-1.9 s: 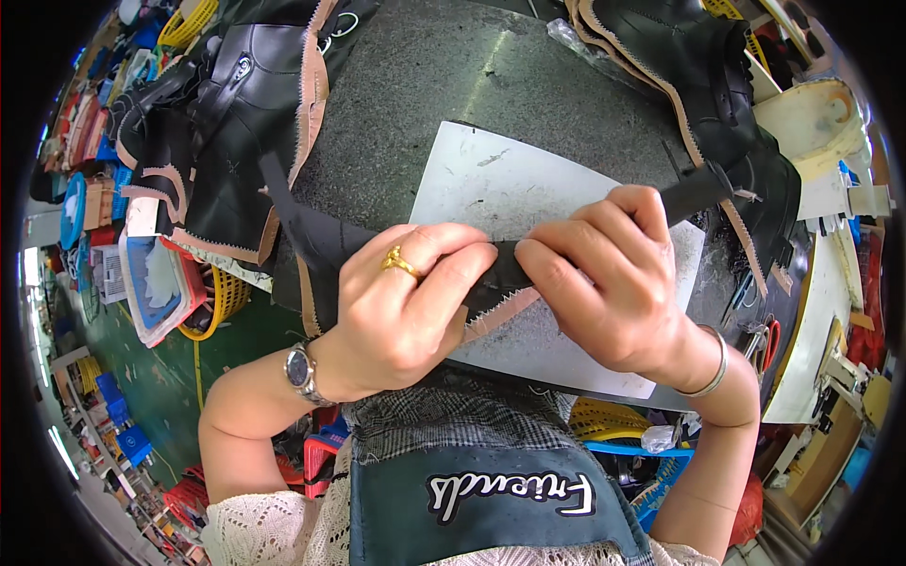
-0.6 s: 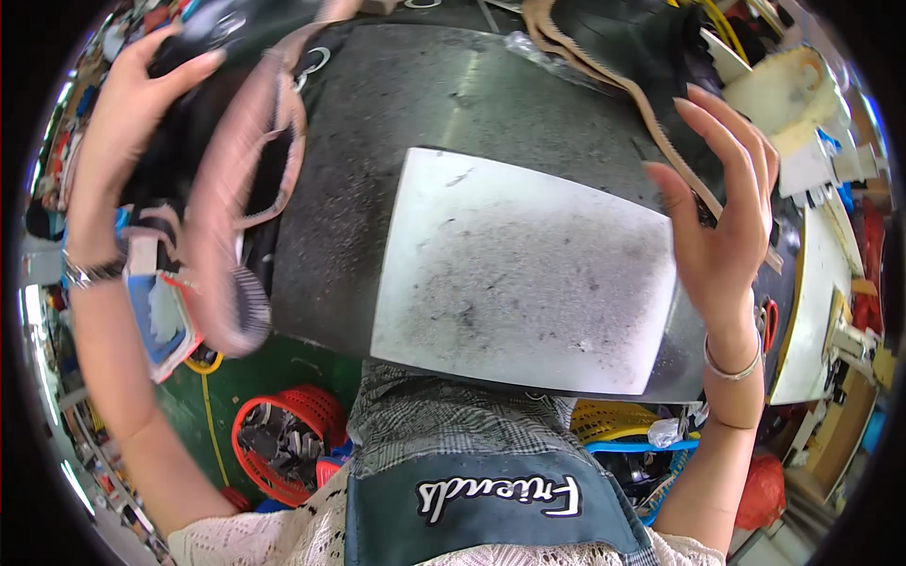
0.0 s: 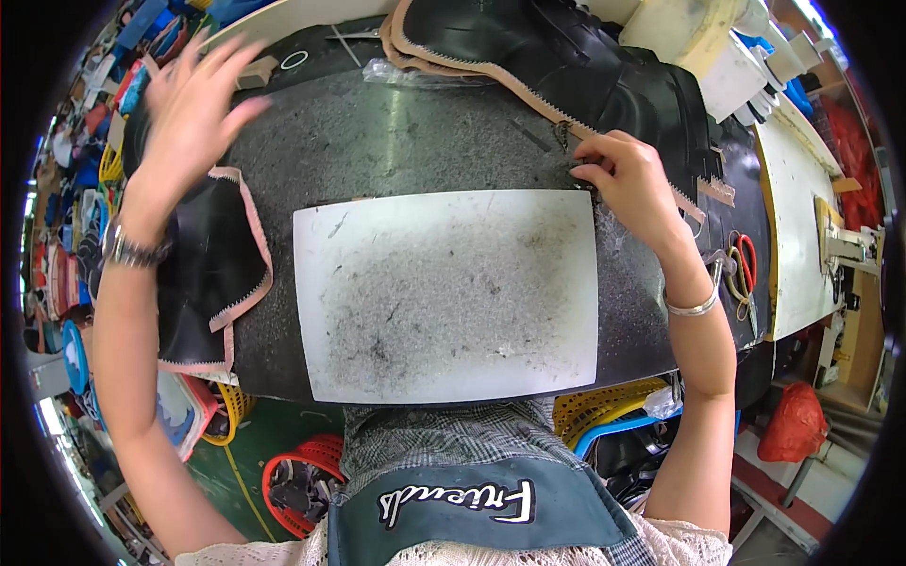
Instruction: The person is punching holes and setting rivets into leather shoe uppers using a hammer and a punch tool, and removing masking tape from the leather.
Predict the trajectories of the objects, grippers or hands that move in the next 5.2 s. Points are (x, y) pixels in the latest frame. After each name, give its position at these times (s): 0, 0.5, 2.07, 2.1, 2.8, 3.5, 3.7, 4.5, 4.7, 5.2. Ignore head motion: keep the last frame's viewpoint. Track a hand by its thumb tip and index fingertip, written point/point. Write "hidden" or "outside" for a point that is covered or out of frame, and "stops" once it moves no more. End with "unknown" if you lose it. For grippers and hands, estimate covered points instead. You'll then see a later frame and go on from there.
black leather boot upper with tan edging: (552, 57) (567, 55) (423, 288) (423, 287) (423, 294) (407, 347) (402, 350) (393, 344) stops
small metal rivet ornament: hidden (643, 187) (390, 347) (390, 346) (397, 337) hidden hidden hidden hidden hidden
left hand: (245, 101)/(255, 43) outside (372, 359)/(356, 348) (371, 358)/(355, 348) (391, 364)/(366, 346) (359, 360)/(371, 321) (359, 360)/(366, 328) (354, 352)/(358, 332) (349, 345)/(354, 328) (382, 366)/(370, 343)
right hand: (581, 171)/(582, 151) (646, 181)/(642, 165) (398, 344)/(397, 322) (397, 345)/(398, 322) (400, 337)/(402, 325) (412, 337)/(411, 326) (414, 344)/(410, 332) (427, 344)/(411, 322) (426, 328)/(410, 305) (446, 336)/(402, 310)

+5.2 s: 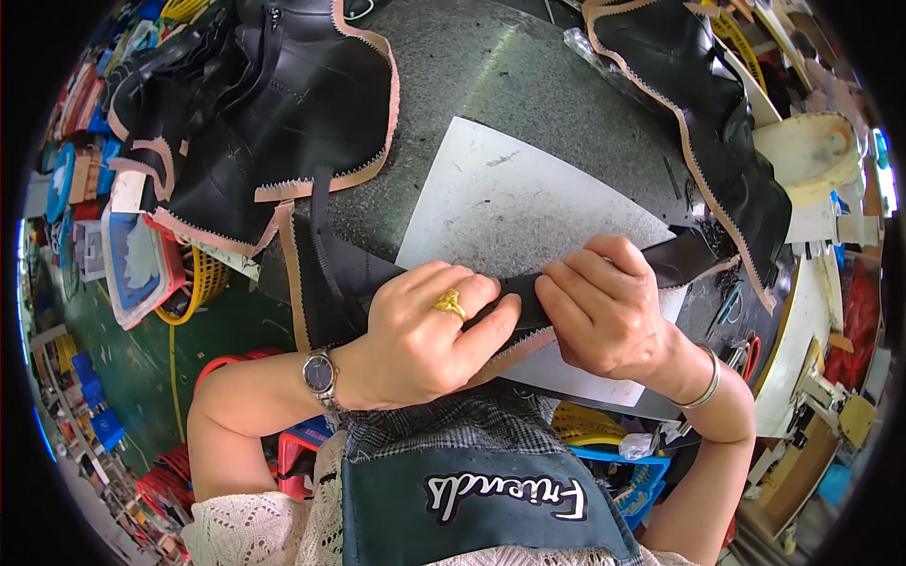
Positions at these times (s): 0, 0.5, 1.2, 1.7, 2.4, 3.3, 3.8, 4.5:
black leather boot upper with tan edging: (510, 300) (519, 295) (496, 292) (493, 288) (483, 278) (240, 30) stops
black leather boot upper with tan edging: (701, 106) (701, 106) (701, 106) (701, 106) (701, 106) (701, 106) (763, 164) (531, 257)
left hand: (495, 326)/(507, 298) (472, 314)/(505, 287) (472, 302)/(491, 285) (468, 295)/(484, 283) (456, 278)/(472, 276) (557, 52)/(635, 26) (665, 34)/(720, 53) (462, 235)/(440, 200)
right hand: (567, 320)/(550, 278) (574, 309)/(558, 268) (518, 299)/(517, 269) (514, 286)/(522, 276) (514, 282)/(525, 272) (678, 303)/(688, 273) (697, 301)/(697, 282) (722, 238)/(737, 222)

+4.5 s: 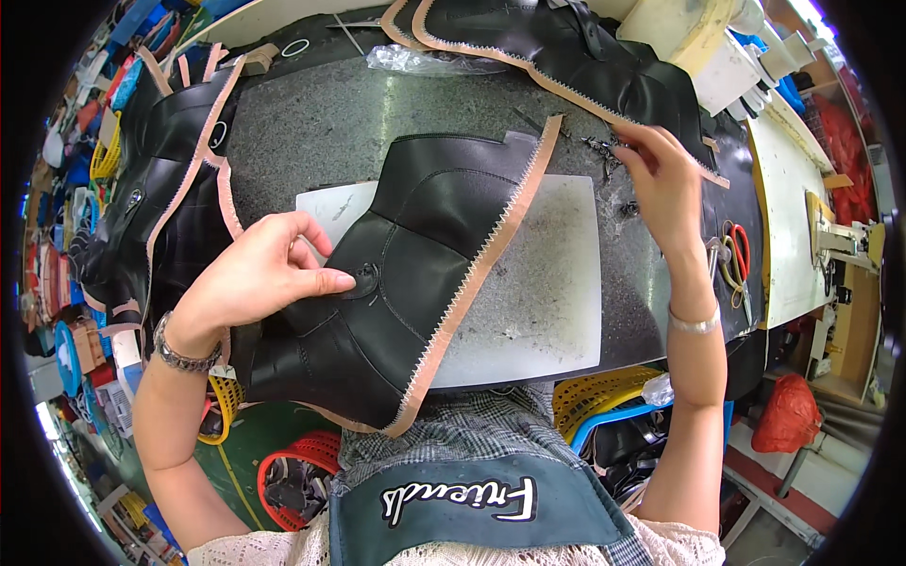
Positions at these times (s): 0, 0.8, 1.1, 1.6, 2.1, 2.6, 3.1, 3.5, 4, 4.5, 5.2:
black leather boot upper with tan edging: (403, 276) (363, 304) (372, 297) (371, 306) (389, 309) (383, 306) (390, 300) (384, 304) (383, 308) (394, 338) (395, 340)
small metal rivet ornament: (609, 147) (403, 301) (400, 283) (374, 305) (375, 357) (368, 369) (378, 350) (373, 360) (365, 356) hidden hidden
left hand: (342, 284)/(318, 264) (310, 329)/(323, 322) (331, 382)/(309, 360) (328, 352)/(316, 334) (354, 375)/(339, 375) (354, 379)/(347, 382) (376, 380)/(369, 357) (381, 381)/(365, 366) (374, 381)/(362, 360) (362, 366)/(364, 330) (353, 345)/(348, 334)
right hand: (623, 150)/(631, 125) (416, 321)/(406, 304) (401, 296)/(390, 279) (383, 301)/(373, 291) (393, 342)/(386, 330) (386, 367)/(384, 357) (384, 357)/(387, 341) (383, 354)/(397, 343) (390, 338)/(380, 303) (415, 329)/(374, 324) (436, 337)/(397, 301)

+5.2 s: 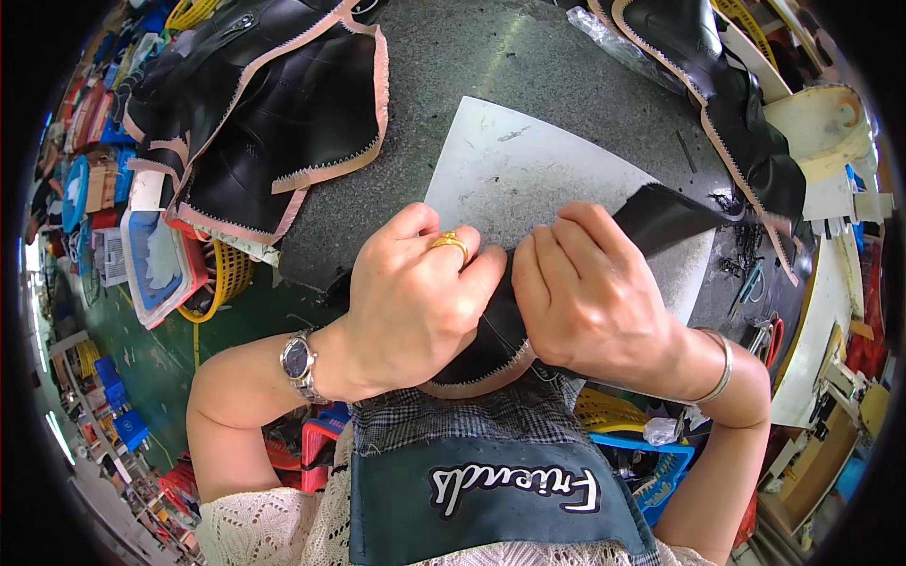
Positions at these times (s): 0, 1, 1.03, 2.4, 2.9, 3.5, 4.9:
black leather boot upper with tan edging: (507, 290) (495, 285) (495, 285) (503, 281) (501, 279) (488, 243) hidden
black leather boot upper with tan edging: (722, 96) (722, 96) (722, 96) (722, 96) (722, 96) (722, 96) (817, 159)
left hand: (473, 278)/(476, 264) (457, 274)/(476, 259) (458, 274)/(478, 259) (469, 271)/(482, 254) (469, 271)/(482, 258) (439, 251)/(432, 198) (730, 8)/(753, 7)
right hand: (559, 303)/(540, 252) (534, 288)/(536, 267) (533, 287)/(535, 266) (524, 273)/(525, 251) (519, 265)/(516, 243) (584, 222)/(567, 171) (742, 262)/(745, 248)

